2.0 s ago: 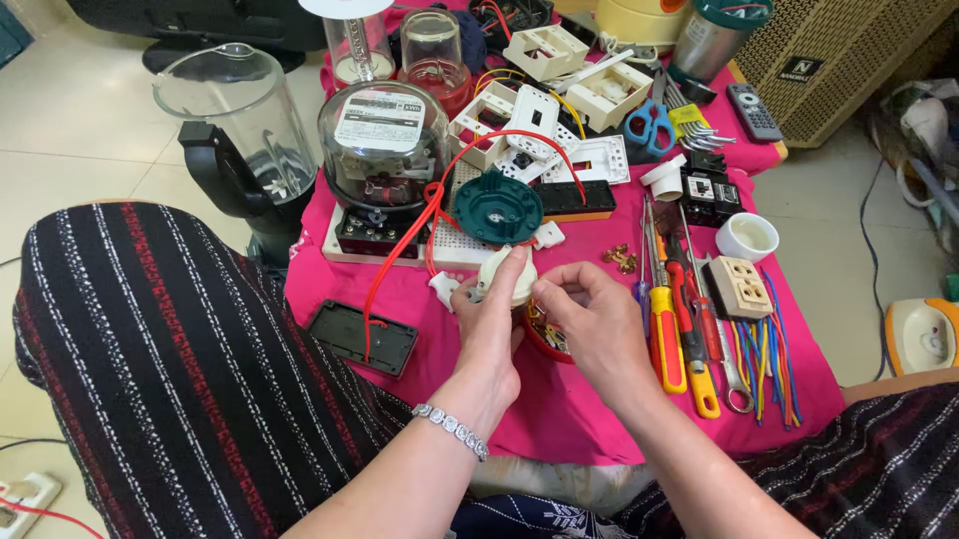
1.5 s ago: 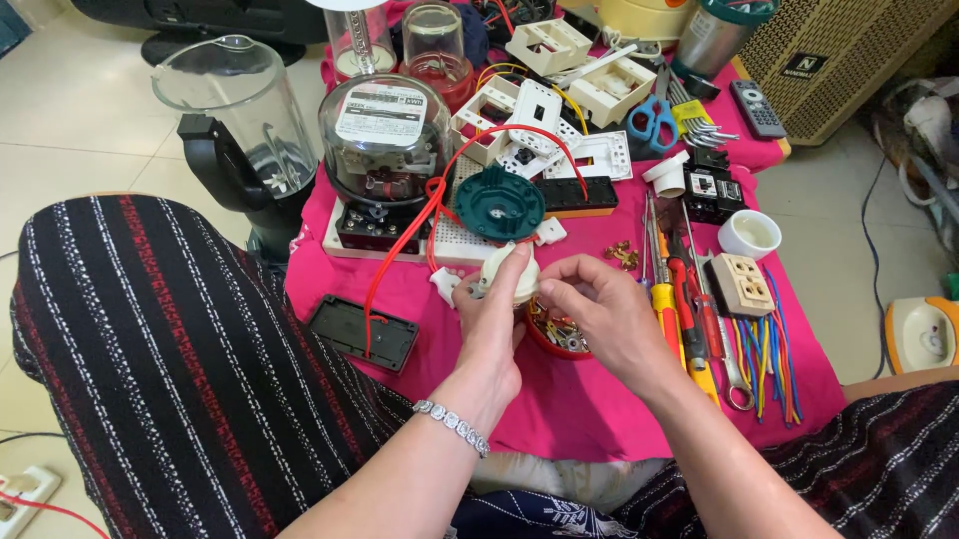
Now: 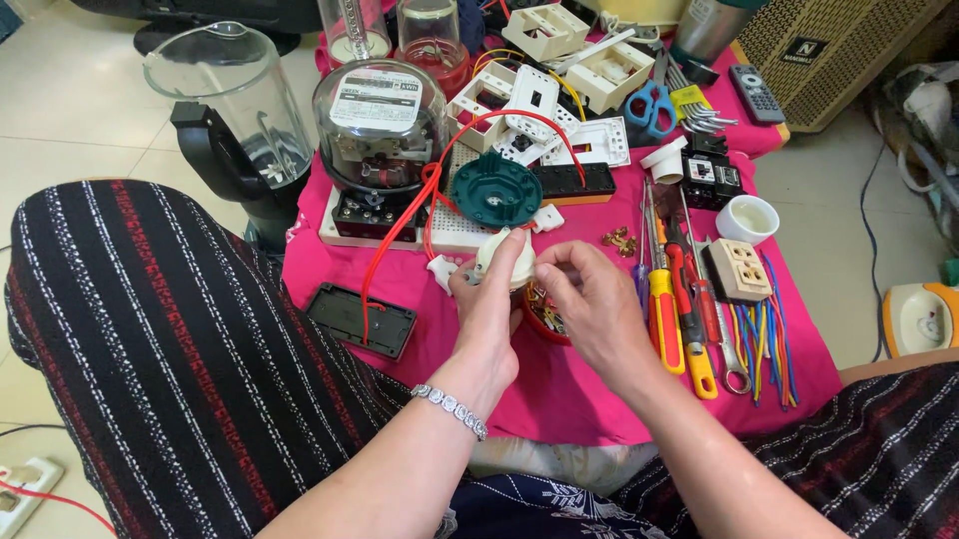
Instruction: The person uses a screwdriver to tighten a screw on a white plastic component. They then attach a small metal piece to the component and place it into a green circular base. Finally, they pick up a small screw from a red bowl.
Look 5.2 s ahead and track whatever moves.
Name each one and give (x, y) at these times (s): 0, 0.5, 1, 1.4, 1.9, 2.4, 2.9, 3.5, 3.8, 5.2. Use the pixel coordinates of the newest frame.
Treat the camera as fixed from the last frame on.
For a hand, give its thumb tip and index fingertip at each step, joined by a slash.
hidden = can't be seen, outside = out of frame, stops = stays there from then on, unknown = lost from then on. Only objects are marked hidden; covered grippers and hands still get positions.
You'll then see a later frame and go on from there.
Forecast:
small motor with white plastic housing: (502, 264) (500, 260) (502, 261) (500, 261) (501, 261) (498, 257) (511, 258) (534, 260) (542, 265) (489, 243)
long screwdriver with red handle: (700, 275) (700, 275) (700, 275) (700, 275) (700, 275) (700, 275) (700, 275) (700, 275) (700, 275) (725, 264)
left hand: (526, 234)/(476, 262) (524, 231)/(475, 262) (525, 231)/(476, 262) (522, 230)/(473, 263) (523, 231)/(475, 262) (507, 217)/(464, 255) (529, 222)/(479, 246) (553, 226)/(513, 227) (555, 234)/(515, 240) (514, 251)/(466, 216)
right hand: (543, 273)/(539, 269) (541, 271)/(537, 263) (539, 270)/(537, 269) (539, 271)/(533, 267) (540, 270)/(536, 264) (587, 240)/(568, 231) (570, 232)/(548, 249) (569, 239)/(550, 245) (569, 251)/(550, 247) (751, 275)/(723, 260)

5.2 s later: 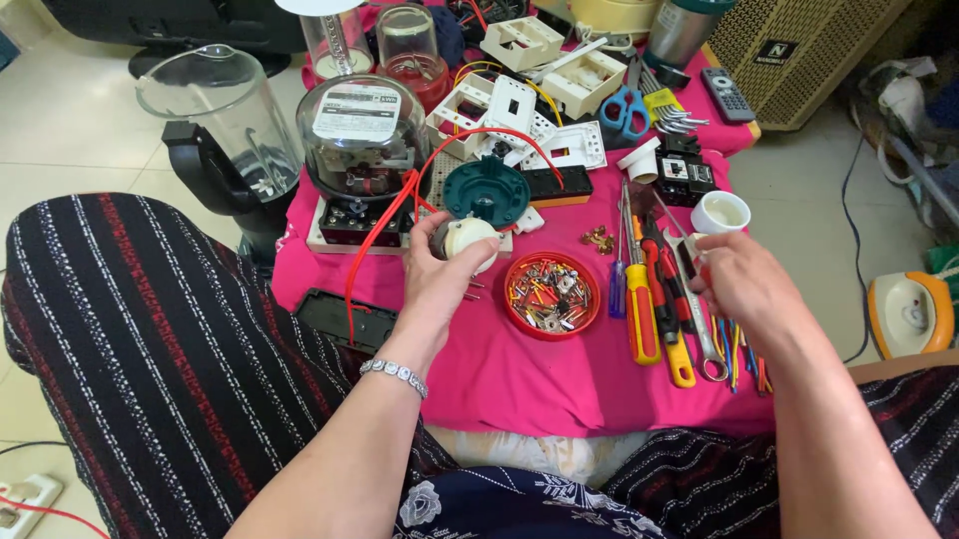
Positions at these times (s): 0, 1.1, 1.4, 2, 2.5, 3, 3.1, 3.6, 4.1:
long screwdriver with red handle: (689, 250) (579, 284) (580, 285) (583, 279) (579, 290) stops
left hand: (489, 246)/(445, 216) (490, 256)/(435, 217) (489, 256)/(436, 217) (493, 257)/(437, 218) (492, 257)/(441, 216) (492, 257)/(441, 216) (494, 257)/(441, 216) (490, 260)/(442, 214) (486, 251)/(433, 198)
right hand: (718, 261)/(693, 249) (605, 326)/(596, 297) (607, 326)/(599, 297) (609, 309)/(599, 282) (598, 340)/(610, 298) (609, 313)/(608, 304) (611, 323)/(614, 294) (611, 318)/(620, 300) (620, 314)/(622, 305)

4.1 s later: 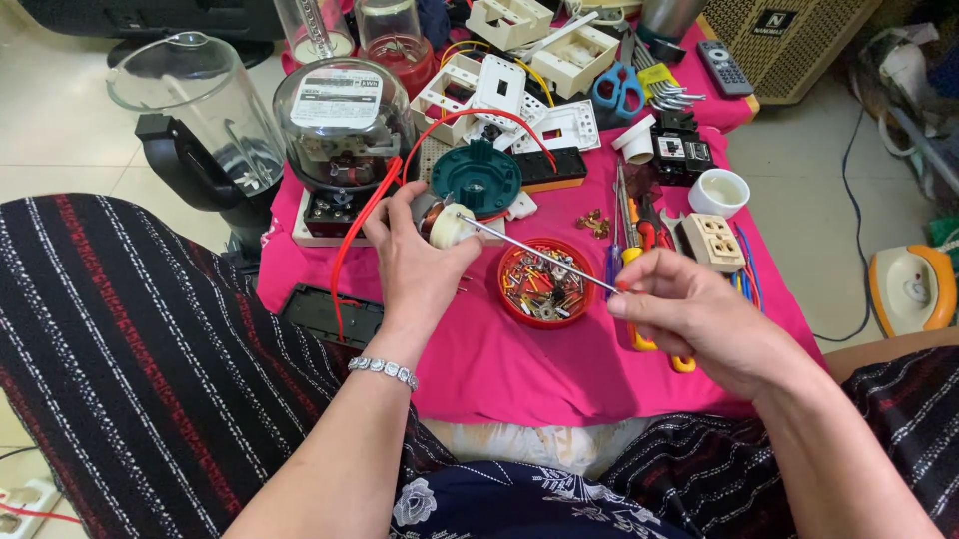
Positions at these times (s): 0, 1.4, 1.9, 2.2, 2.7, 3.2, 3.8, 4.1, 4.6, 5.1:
small motor with white plastic housing: (447, 225) (457, 229) (452, 227) (450, 229) (454, 229) (450, 228) (452, 229) (443, 222) (430, 215) (428, 213)
long screwdriver with red handle: (581, 275) (574, 275) (580, 278) (581, 279) (582, 277) (579, 286) (582, 291) (578, 256) (578, 267) (567, 268)
left hand: (478, 239)/(420, 185) (499, 243)/(461, 193) (488, 232)/(454, 199) (498, 228)/(441, 199) (499, 242)/(444, 194) (486, 242)/(445, 196) (488, 247)/(448, 199) (474, 204)/(426, 192) (403, 169)/(422, 208) (471, 208)/(389, 202)
right hand: (619, 303)/(621, 292) (600, 313)/(581, 274) (604, 314)/(587, 276) (605, 312)/(586, 278) (609, 314)/(589, 276) (600, 316)/(575, 281) (609, 308)/(582, 282) (594, 285)/(573, 273) (571, 302)/(568, 295) (575, 308)/(569, 275)

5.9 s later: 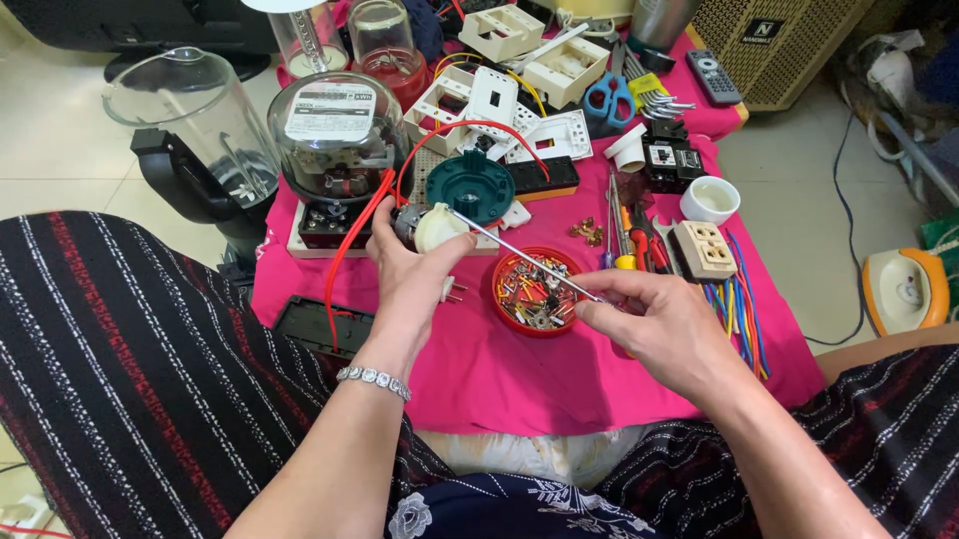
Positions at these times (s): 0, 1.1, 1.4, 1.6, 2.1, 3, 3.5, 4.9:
long screwdriver with red handle: (563, 280) (571, 281) (576, 271) (575, 275) (570, 288) (570, 288) (568, 291) (571, 303)
left hand: (477, 242)/(391, 199) (478, 249)/(416, 189) (479, 248)/(417, 191) (476, 250)/(416, 190) (471, 248)/(412, 187) (473, 245)/(415, 183) (473, 243)/(414, 179) (474, 248)/(421, 183)
right hand: (588, 320)/(573, 295) (603, 295)/(586, 309) (606, 304)/(596, 277) (602, 308)/(594, 285) (586, 315)/(590, 299) (594, 308)/(591, 301) (591, 311)/(583, 299) (602, 312)/(565, 299)

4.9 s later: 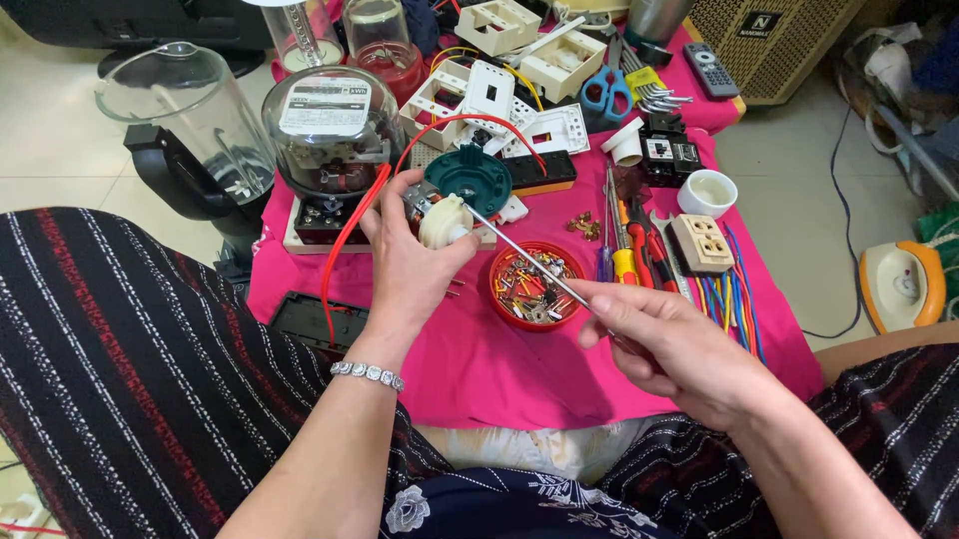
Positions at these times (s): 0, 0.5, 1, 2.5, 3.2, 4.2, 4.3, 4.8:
small motor with white plastic housing: (439, 219) (436, 218) (438, 217) (425, 207) (421, 208) (419, 217) stops
long screwdriver with red handle: (571, 293) (566, 295) (571, 297) (584, 261) (575, 278) (560, 298) (557, 298) (552, 307)
left hand: (473, 239)/(419, 174) (477, 237)/(419, 169) (472, 239)/(421, 174) (435, 205)/(397, 180) (392, 191)/(431, 197) (449, 194)/(396, 193) (450, 195)/(397, 191) (454, 205)/(395, 201)
right hand: (602, 302)/(565, 290) (578, 321)/(569, 287) (613, 305)/(586, 313) (605, 276)/(571, 282) (586, 292)/(558, 291) (552, 319)/(547, 319) (551, 322)/(546, 323) (551, 331)/(544, 331)

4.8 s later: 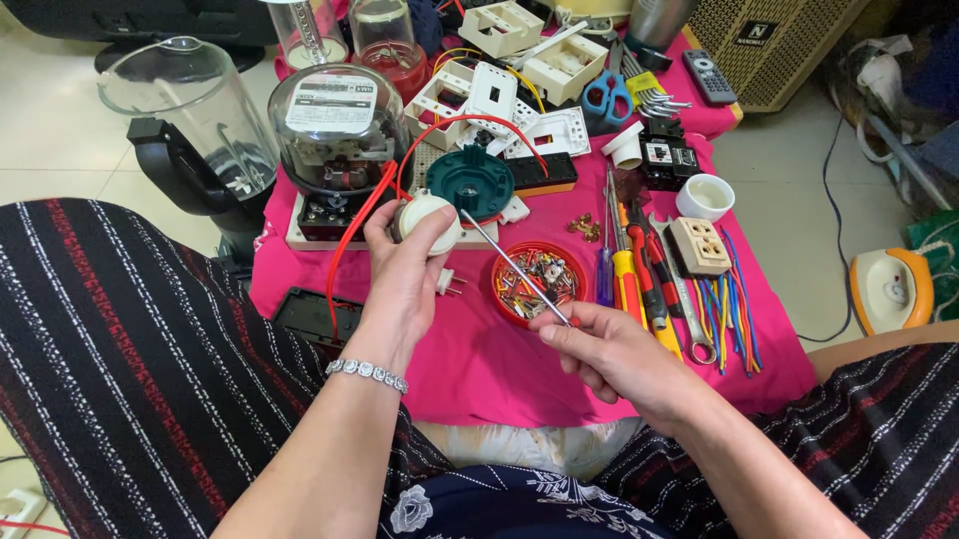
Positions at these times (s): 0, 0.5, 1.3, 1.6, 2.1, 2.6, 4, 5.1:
left hand: (457, 204)/(398, 200) (456, 205)/(393, 201) (442, 216)/(397, 202) (443, 216)/(398, 203) (443, 217)/(398, 204) (444, 219)/(398, 203) (456, 211)/(392, 204) (456, 211)/(394, 204)

